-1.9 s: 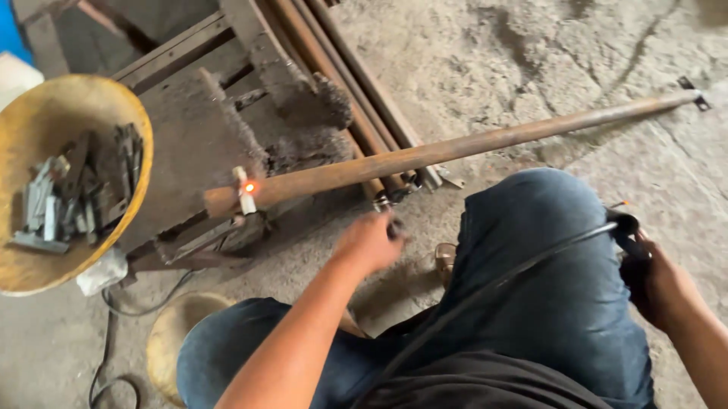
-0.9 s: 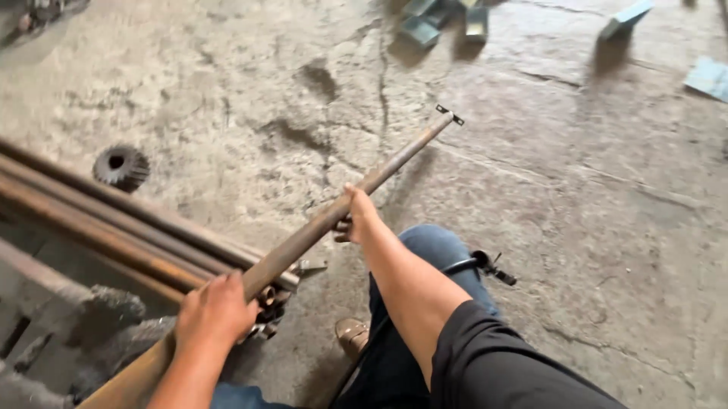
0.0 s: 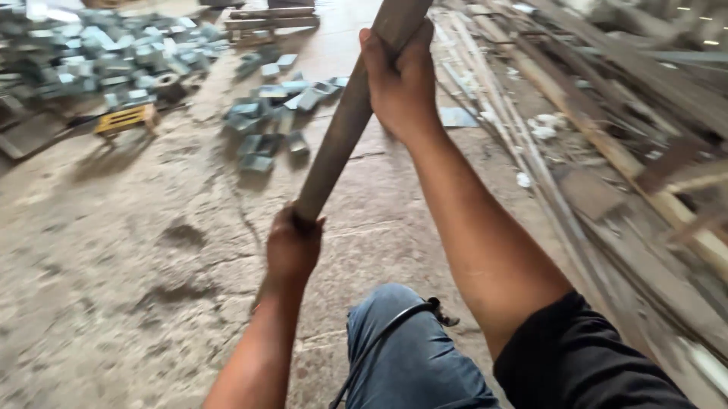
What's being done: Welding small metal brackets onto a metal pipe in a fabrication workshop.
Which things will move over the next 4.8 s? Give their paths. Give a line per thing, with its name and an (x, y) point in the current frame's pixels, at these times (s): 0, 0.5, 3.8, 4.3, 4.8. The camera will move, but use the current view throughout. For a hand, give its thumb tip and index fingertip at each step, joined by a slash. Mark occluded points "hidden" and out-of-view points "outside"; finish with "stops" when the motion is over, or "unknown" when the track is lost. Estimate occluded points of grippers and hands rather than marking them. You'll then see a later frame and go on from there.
rusty steel pipe with welded brackets: (358, 102) (505, 18) (596, 4) (576, 12) (642, 32)
left hand: (324, 220)/(299, 204) (453, 197)/(440, 158) unknown
right hand: (367, 38)/(392, 31) (478, 37)/(530, 8) (547, 60)/(582, 46) (527, 83)/(559, 77) (312, 212)/(334, 182)

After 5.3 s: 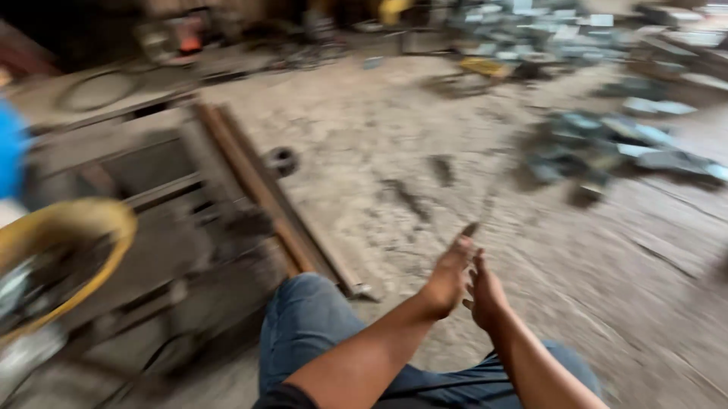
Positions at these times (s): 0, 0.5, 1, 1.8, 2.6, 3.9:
orange rusty steel pipe: hidden (273, 211) (273, 197) (295, 188) (281, 190) (205, 203)
left hand: (448, 244)/(455, 233) (331, 310)/(324, 323) (345, 311)/(332, 329) (356, 291)/(363, 301) (317, 322)/(312, 325) (290, 308)/(287, 315)
right hand: (475, 252)/(468, 248) (389, 257)/(379, 262) (359, 268)/(353, 268) (374, 256)/(369, 260) (387, 255)/(382, 255) unknown

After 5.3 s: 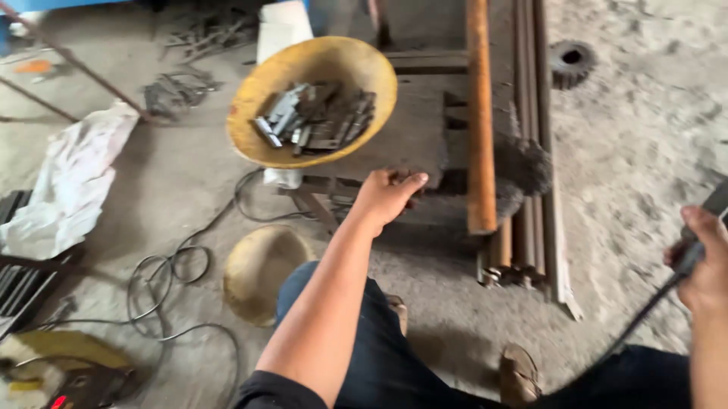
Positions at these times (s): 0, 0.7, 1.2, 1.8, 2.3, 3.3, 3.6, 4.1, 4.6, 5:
black welding electrode holder with cable: (705, 227) (700, 217) (679, 206) (599, 237) (565, 241) (540, 245) (539, 245) (535, 244) (543, 243) (547, 239)
small flat metal bracket: hidden hidden (283, 147) (493, 222) (498, 218) (492, 220) stops
left hand: (416, 176)/(415, 179) (327, 138)/(338, 130) (267, 172)/(261, 166) (463, 220)/(457, 212) (468, 220)/(469, 219) (469, 218)/(468, 220) stops
right hand: (702, 221)/(696, 229) (689, 211)/(682, 218) (658, 214)/(665, 210) (564, 256)/(612, 225) (533, 270)/(579, 224) (511, 274)/(547, 229) (511, 274)/(547, 229) (510, 276)/(544, 229) (521, 265)/(535, 227) (532, 256)/(548, 233)

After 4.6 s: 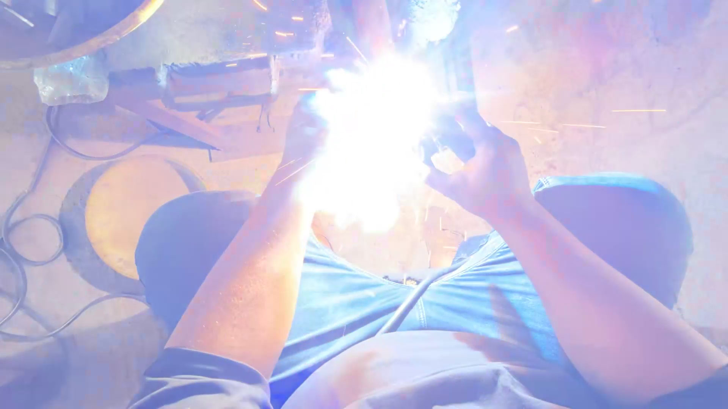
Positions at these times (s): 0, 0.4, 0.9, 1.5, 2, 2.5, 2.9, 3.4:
black welding electrode holder with cable: (446, 131) (450, 122) (460, 117) (438, 133) (448, 139) (462, 127) (460, 124) (477, 116)
left hand: (352, 115)/(350, 118) (352, 117)/(349, 119) (353, 117)/(352, 116) (354, 118)/(348, 124) (357, 115)/(356, 123) (360, 115)/(358, 114) (357, 121)/(358, 119) (354, 131)/(352, 127)
right hand: (424, 165)/(434, 111) (435, 148)/(450, 114) (432, 156)/(470, 94) (418, 178)/(445, 113) (424, 171)/(435, 113) (431, 164)/(458, 110) (433, 161)/(472, 100) (443, 151)/(492, 89)

